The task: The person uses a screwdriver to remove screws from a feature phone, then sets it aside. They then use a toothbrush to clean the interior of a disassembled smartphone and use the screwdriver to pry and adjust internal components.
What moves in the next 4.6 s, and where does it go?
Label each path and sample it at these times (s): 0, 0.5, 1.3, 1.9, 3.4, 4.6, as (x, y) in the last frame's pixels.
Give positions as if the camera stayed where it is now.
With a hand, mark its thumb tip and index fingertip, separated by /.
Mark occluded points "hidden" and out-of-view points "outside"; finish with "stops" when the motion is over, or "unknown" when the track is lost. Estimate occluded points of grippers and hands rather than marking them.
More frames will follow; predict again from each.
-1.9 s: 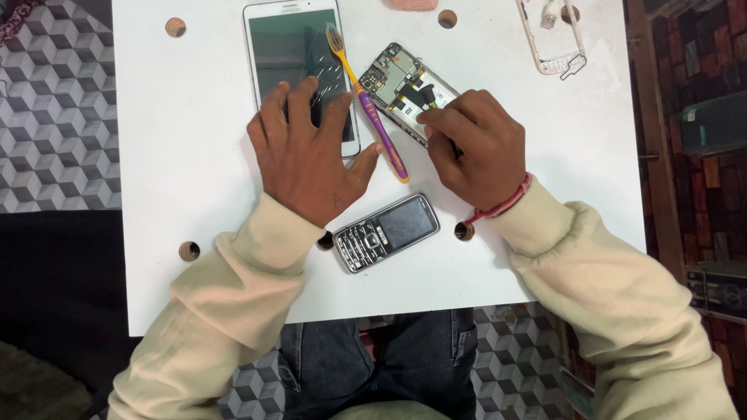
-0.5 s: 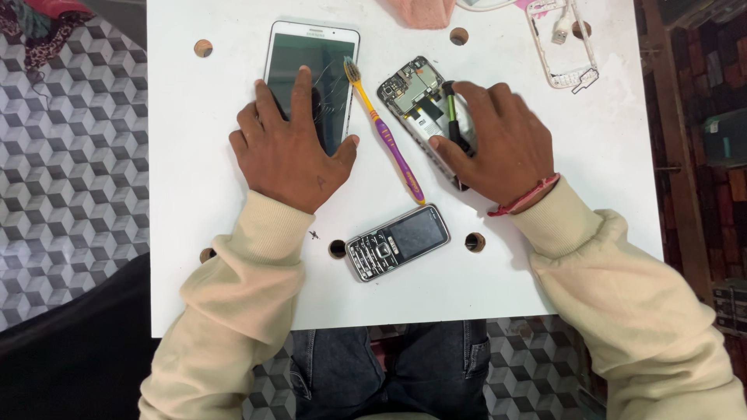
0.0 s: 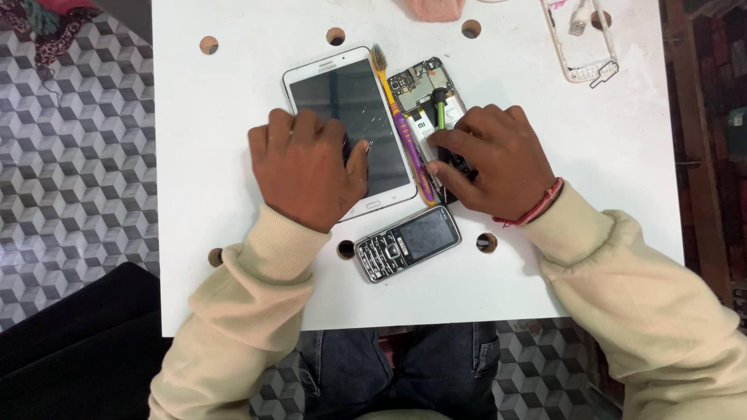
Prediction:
white tablet with cracked screen: (349, 133) (347, 121) (332, 118) stops
yellow and purple toothbrush: (403, 126) (403, 126) (403, 126) (403, 126) (443, 150) (456, 161)
disassembled smartphone: (430, 131) (433, 124) (433, 124) (440, 112) (448, 186) (426, 230)
green and black screwdriver: (441, 126) (448, 120) (493, 115) (500, 110) stops
black and silver keypad phone: (407, 243) (407, 243) (407, 243) (413, 237) (265, 101) (247, 90)
left hand: (363, 146)/(337, 140) (406, 184)/(410, 101) (423, 211)/(421, 153) (433, 246)/(448, 194) (342, 117)/(281, 67) (414, 231)/(400, 164)
right hand: (432, 168)/(435, 143) (429, 162)/(438, 133) (474, 118)/(471, 98) (423, 186)/(427, 140) (453, 177)/(448, 168) (485, 161)/(462, 156)

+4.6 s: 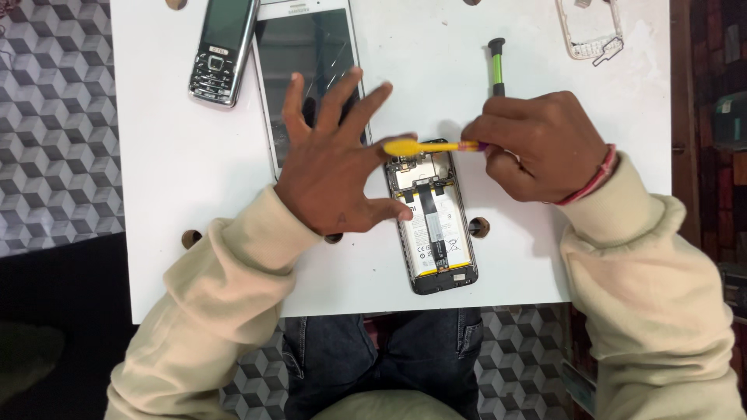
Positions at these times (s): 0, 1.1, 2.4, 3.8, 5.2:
yellow and purple toothbrush: (479, 146) (492, 164) (495, 154) (493, 119) (526, 112)
disassembled smartphone: (431, 217) (418, 239) stops
left hand: (419, 218)/(404, 144) (381, 227)/(404, 164) (384, 231)/(404, 154) (394, 235)/(408, 170) (388, 233)/(404, 172)
right hand: (497, 146)/(472, 139) (449, 187)/(486, 166) (456, 163)/(488, 149) (492, 144)/(472, 141) (497, 119)/(493, 110)

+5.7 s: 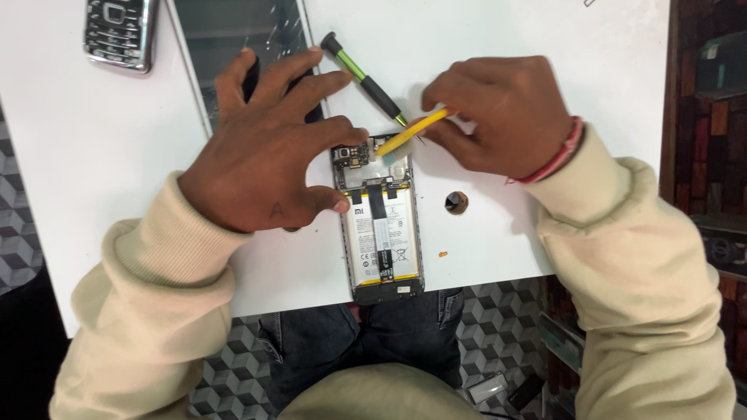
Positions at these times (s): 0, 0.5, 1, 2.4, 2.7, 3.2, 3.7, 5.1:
yellow and purple toothbrush: (461, 105) (451, 109) (450, 101) (506, 81) (504, 82) (507, 91) (494, 96) (442, 125)
left hand: (338, 214)/(353, 144) (341, 215)/(357, 144) (338, 215)/(342, 152) (337, 216)/(344, 155) (337, 214)/(343, 153) (335, 215)/(339, 156) stops
right hand: (417, 129)/(427, 106) (409, 123)/(416, 90) (405, 125)/(416, 105) (433, 105)/(458, 92) (432, 108)/(456, 92) (434, 119)/(456, 102) (426, 122)/(445, 106) (390, 176)/(417, 151)

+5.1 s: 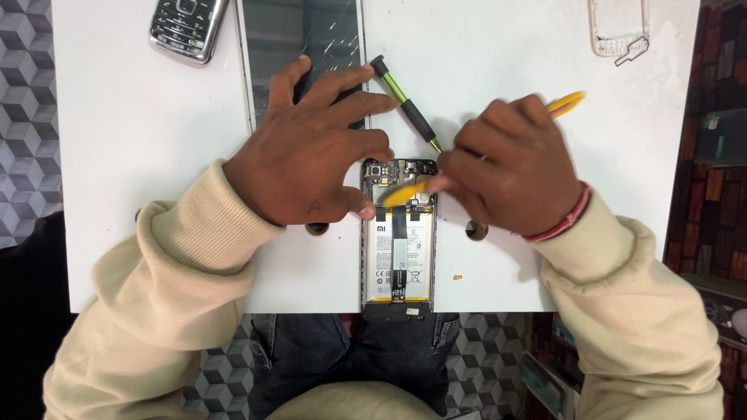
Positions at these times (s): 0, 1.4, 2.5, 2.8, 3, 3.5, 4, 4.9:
yellow and purple toothbrush: (482, 149) (496, 132) (474, 151) (485, 153) (501, 132) (503, 131) (532, 91) (490, 149)
right hand: (426, 191)/(454, 171) (430, 146)/(460, 143) (433, 190)/(445, 173) (430, 184)/(451, 170) (438, 153)/(463, 146) (437, 157)/(470, 142) (490, 98)/(508, 96) (423, 183)/(439, 166)

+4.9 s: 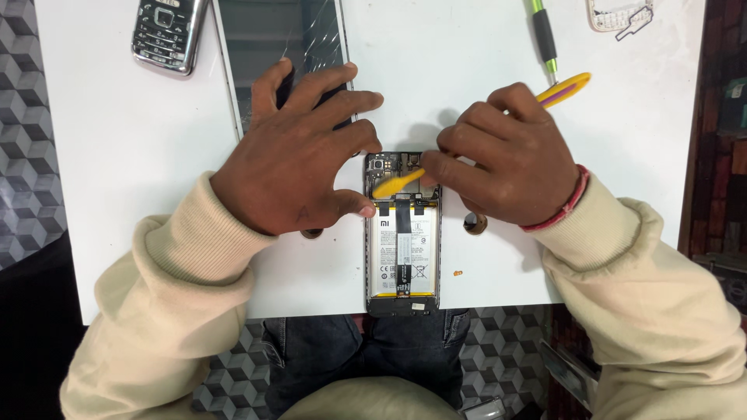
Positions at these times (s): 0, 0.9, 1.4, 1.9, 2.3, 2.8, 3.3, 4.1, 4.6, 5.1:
yellow and purple toothbrush: (481, 136) (471, 126) (461, 141) (470, 148) (471, 137) (498, 117) (475, 124) (522, 108) (529, 111) (529, 111)
green and black screwdriver: (542, 26) (542, 26) (542, 26) (542, 26) (542, 26) (542, 26) (542, 26) (542, 26) (500, 144) (503, 155)
left hand: (367, 216)/(365, 157) (364, 217)/(364, 155) (366, 217)/(362, 156) (364, 217)/(361, 154) (364, 218)/(362, 155) (370, 216)/(363, 153) (364, 218)/(361, 157) (368, 159)/(379, 143) (283, 62)/(256, 20) (304, 67)/(302, 69)
right hand: (414, 175)/(429, 157) (425, 147)/(439, 142) (419, 170)/(437, 161) (427, 171)/(428, 170) (438, 155)/(439, 153) (455, 137)/(455, 143) (463, 136)/(468, 139) (486, 100)/(475, 88) (452, 128)/(462, 112) (456, 125)/(466, 108)

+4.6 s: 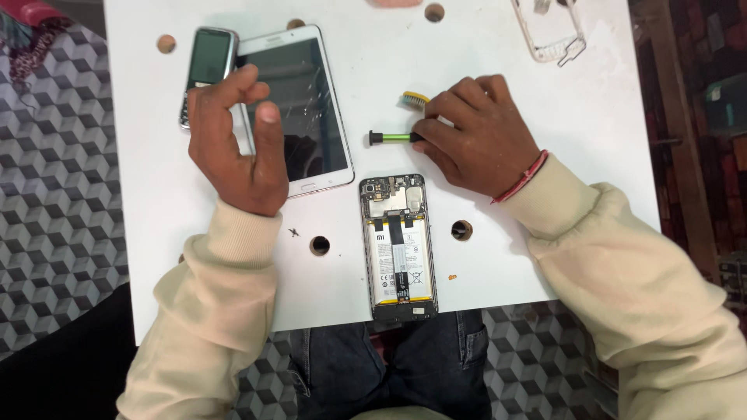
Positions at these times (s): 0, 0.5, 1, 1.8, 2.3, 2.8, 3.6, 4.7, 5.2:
left hand: (275, 106)/(260, 85) (293, 111)/(292, 112) (316, 123)/(314, 116) (378, 212)/(375, 166) (384, 262)/(397, 180) (385, 257)/(393, 181) stops
right hand: (417, 147)/(421, 133) (418, 143)/(420, 128) (410, 141)/(419, 126) (428, 148)/(455, 83) (427, 151)/(443, 92) (427, 153)/(442, 101) (431, 161)/(429, 113) (432, 163)/(433, 120) (429, 162)/(436, 120)

